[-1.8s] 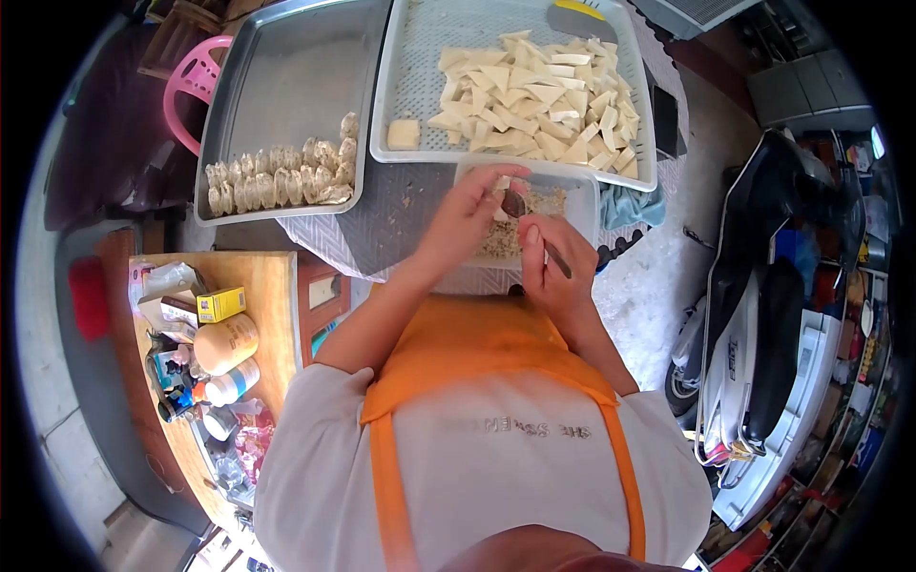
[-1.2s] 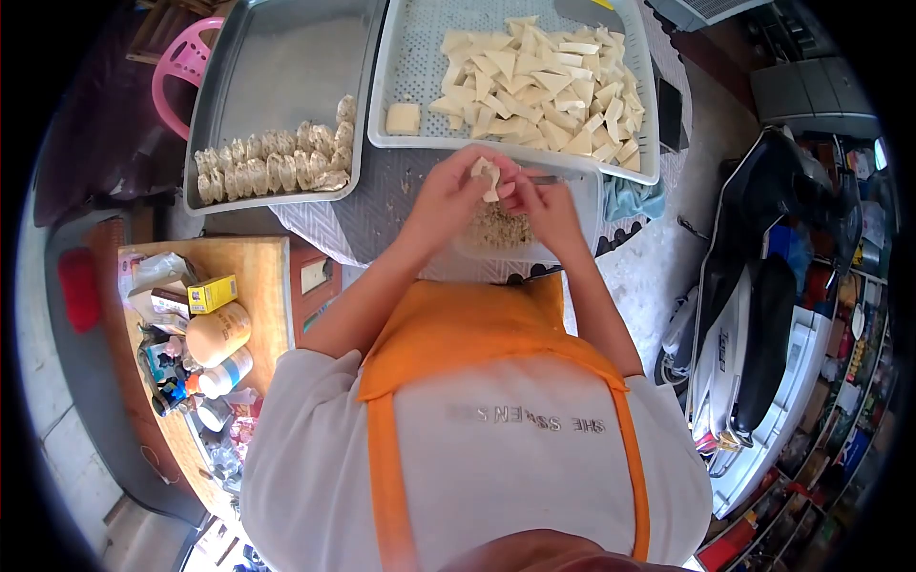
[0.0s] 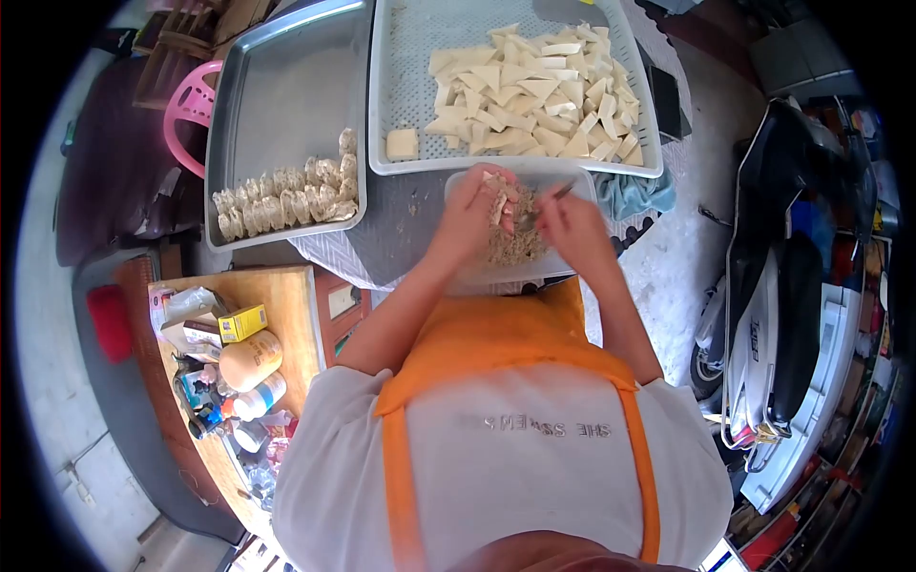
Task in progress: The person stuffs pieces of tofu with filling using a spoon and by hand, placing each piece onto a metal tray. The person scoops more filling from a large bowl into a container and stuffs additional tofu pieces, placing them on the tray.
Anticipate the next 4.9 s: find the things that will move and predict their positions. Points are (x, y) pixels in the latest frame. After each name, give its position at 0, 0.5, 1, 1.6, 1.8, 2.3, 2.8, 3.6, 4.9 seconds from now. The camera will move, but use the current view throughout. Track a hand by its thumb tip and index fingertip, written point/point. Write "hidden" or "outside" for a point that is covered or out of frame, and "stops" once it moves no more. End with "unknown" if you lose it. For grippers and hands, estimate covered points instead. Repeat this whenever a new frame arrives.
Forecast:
stuffed tofu piece: (497, 204) (512, 213) (505, 223) (498, 209) (507, 216) (505, 203) (500, 203) (490, 202) (500, 220)
small metal spoon: (548, 202) (586, 205) (569, 214) (586, 205) (581, 212) hidden hidden (544, 206) (563, 218)
left hand: (501, 189)/(513, 182) (517, 187)/(527, 193) (499, 174)/(525, 190) (485, 173)/(515, 195) (506, 187)/(512, 218) (518, 184)/(524, 198) (499, 179)/(492, 205) (500, 185)/(513, 183) (506, 185)/(517, 213)
right hand: (544, 199)/(542, 210) (594, 192)/(576, 200) (583, 203)/(565, 209) (601, 196)/(585, 199) (590, 204)/(576, 206) (578, 194)/(564, 207) (576, 201)/(562, 208) (522, 210)/(518, 234) (565, 208)/(556, 220)

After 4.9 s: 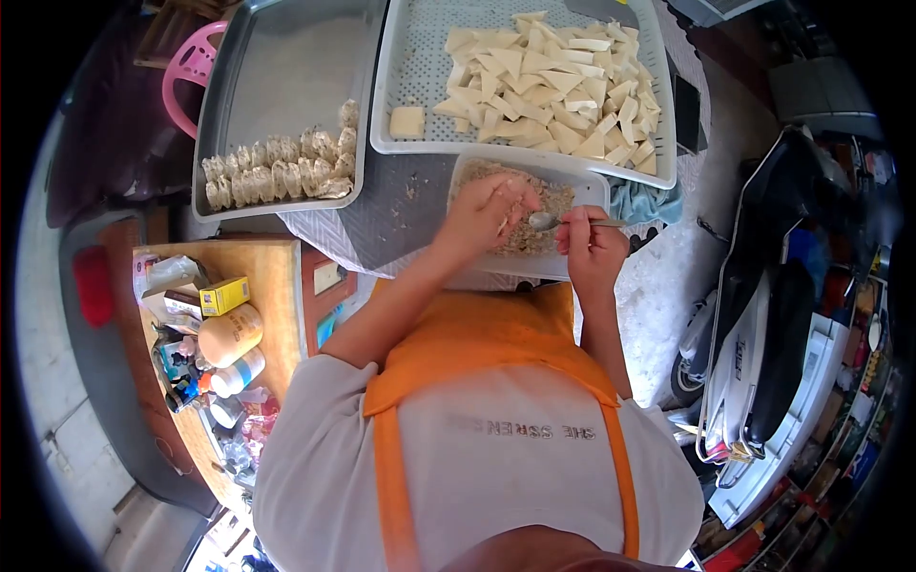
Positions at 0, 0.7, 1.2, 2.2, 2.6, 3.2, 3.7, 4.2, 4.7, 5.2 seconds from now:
stuffed tofu piece: (507, 217) (517, 219) (513, 224) (510, 204) (504, 206) (499, 215) (504, 209) (521, 200) (512, 213) (518, 218)
small metal spoon: (572, 222) (576, 221) (575, 220) (596, 215) (586, 216) stops
left hand: (518, 181)/(525, 212) (521, 182)/(542, 204) (527, 192)/(518, 226) (520, 185)/(528, 205) (512, 176)/(524, 195) (511, 179)/(513, 211) (509, 174)/(502, 215) (516, 165)/(537, 181) (497, 180)/(517, 197) (527, 190)/(540, 207)
right hand: (576, 212)/(564, 222) (583, 208)/(569, 219) (581, 208)/(567, 218) (608, 208)/(592, 210) (593, 208)/(577, 214) (590, 210)/(575, 217) (588, 210)/(572, 217) (587, 211)/(572, 222) stops

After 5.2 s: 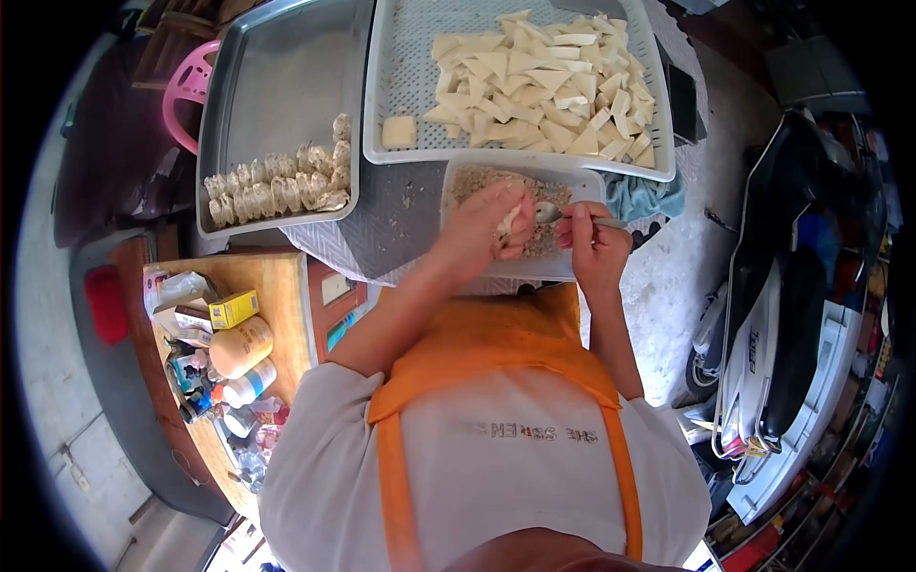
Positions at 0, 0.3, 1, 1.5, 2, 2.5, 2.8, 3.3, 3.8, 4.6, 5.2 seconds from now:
stuffed tofu piece: (508, 220) (500, 222) (502, 238) (516, 210) (499, 200) (498, 205) (497, 214) (495, 221) (502, 220) (495, 210) (515, 213)
small metal spoon: (577, 217) (574, 215) (579, 218) (575, 223) (595, 219) (591, 218) (586, 221) (579, 222) (580, 223) (577, 222) (561, 233)
left hand: (516, 192)/(529, 208) (511, 185)/(511, 215) (516, 187)/(506, 222) (526, 207)/(524, 185) (512, 199)/(526, 189) (505, 185)/(524, 198) (502, 178)/(525, 192) (502, 187)/(496, 229) (507, 191)/(537, 200) (502, 180)/(503, 217) (520, 197)/(530, 188)
right hand: (577, 210)/(563, 226) (580, 209)/(567, 222) (578, 209)/(566, 216) (584, 208)/(564, 215) (615, 207)/(592, 211) (603, 208)/(587, 212) (589, 211)/(576, 215) (585, 211)/(570, 216) (583, 212)/(568, 219) (581, 213)/(566, 218) (573, 218)/(553, 226)

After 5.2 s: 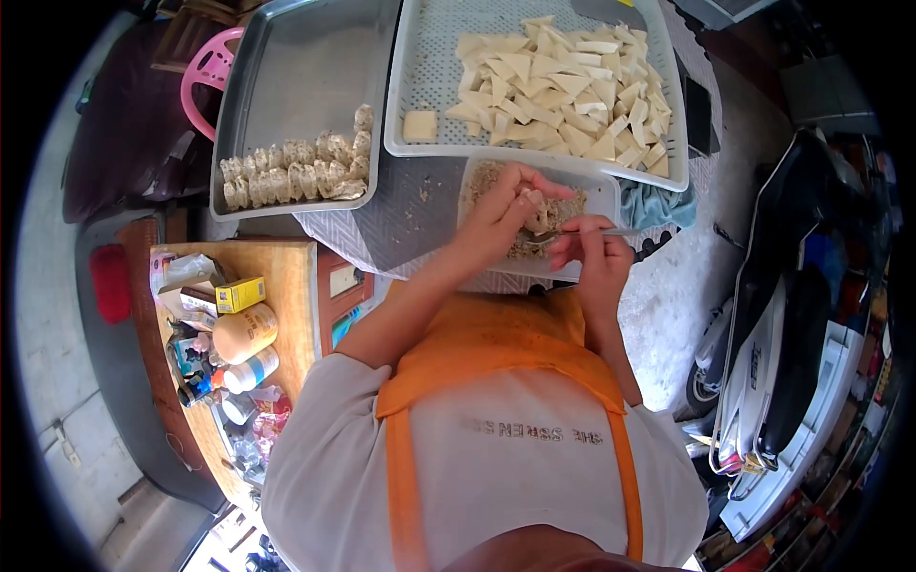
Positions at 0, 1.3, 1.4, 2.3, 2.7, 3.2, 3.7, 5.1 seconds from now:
stuffed tofu piece: (534, 210) hidden hidden (515, 209) (512, 214) (510, 206) (507, 198) (339, 125)
small metal spoon: (577, 233) (589, 232) (589, 232) (580, 224) (570, 220) (679, 173) hidden hidden
left hand: (540, 194)/(549, 187) (513, 175)/(518, 213) (515, 177)/(515, 219) (509, 167)/(543, 191) (506, 167)/(542, 198) (518, 172)/(517, 209) (505, 152)/(531, 192) (342, 99)/(348, 105)
right hand: (590, 220)/(570, 226) (598, 223)/(584, 225) (596, 223)/(581, 225) (590, 221)/(575, 217) (573, 214)/(559, 214) (689, 176)/(681, 161) (675, 190)/(687, 178) (621, 235)/(619, 212)

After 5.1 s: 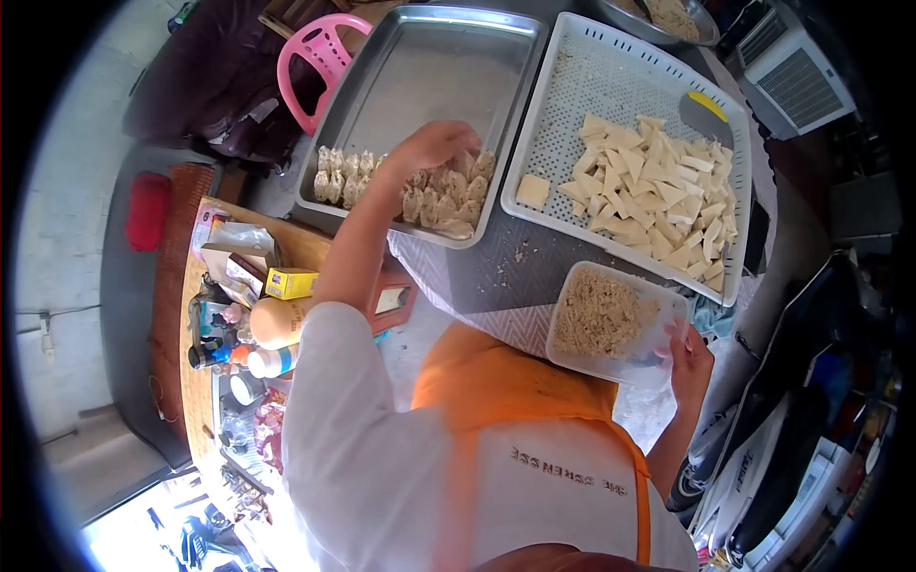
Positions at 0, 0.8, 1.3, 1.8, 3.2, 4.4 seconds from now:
stuffed tofu piece: (461, 162) (451, 123) (455, 118) (461, 125) (468, 154) (468, 154)
clear plastic filling container: (617, 325) (614, 318) (611, 318) (613, 318) (658, 255) (469, 66)
left hand: (473, 139)/(475, 146) (456, 114)/(463, 108) (458, 92)/(461, 118) (460, 98)/(478, 104) (532, 103)/(556, 117) (410, 60)/(424, 57)
right hand: (676, 338)/(679, 318) (669, 343)/(672, 323) (666, 340)/(668, 323) (666, 341)/(667, 322) (734, 250)/(727, 229) (597, 4)/(601, 1)

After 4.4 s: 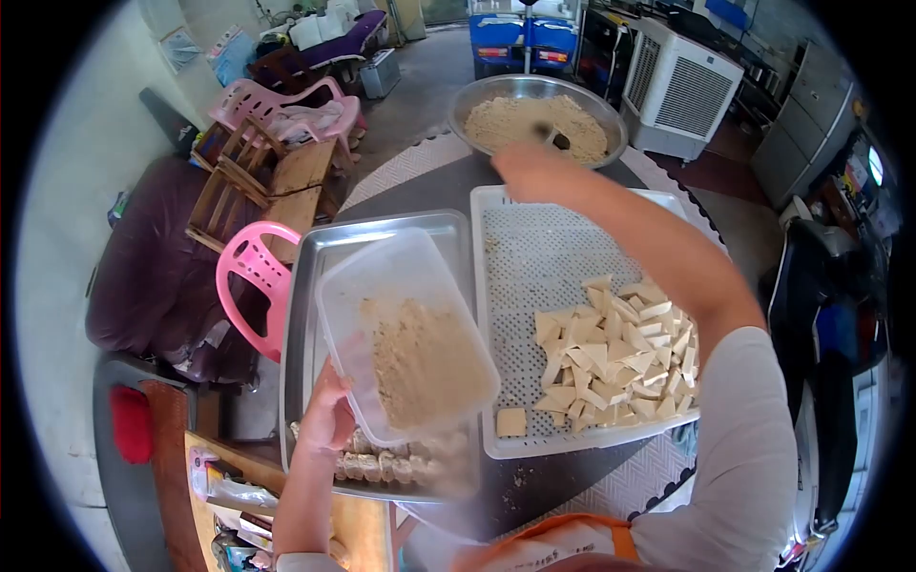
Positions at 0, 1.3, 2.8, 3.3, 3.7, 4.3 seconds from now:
clear plastic filling container: (406, 337) (463, 140) (475, 144) (498, 131) (474, 138) (478, 136)
long metal spatula: (541, 137) (596, 117) (595, 133) (590, 110) (607, 142) (603, 117)
left hand: (349, 382)/(358, 339) (435, 126)/(435, 150) (449, 128)/(449, 150) (476, 114)/(473, 136) (451, 123)/(454, 143) (456, 119)/(453, 145)
right hand: (509, 185)/(511, 176) (634, 124)/(623, 120) (611, 136)/(607, 138) (665, 139)/(650, 120) (639, 153)/(640, 160) (648, 121)/(643, 125)

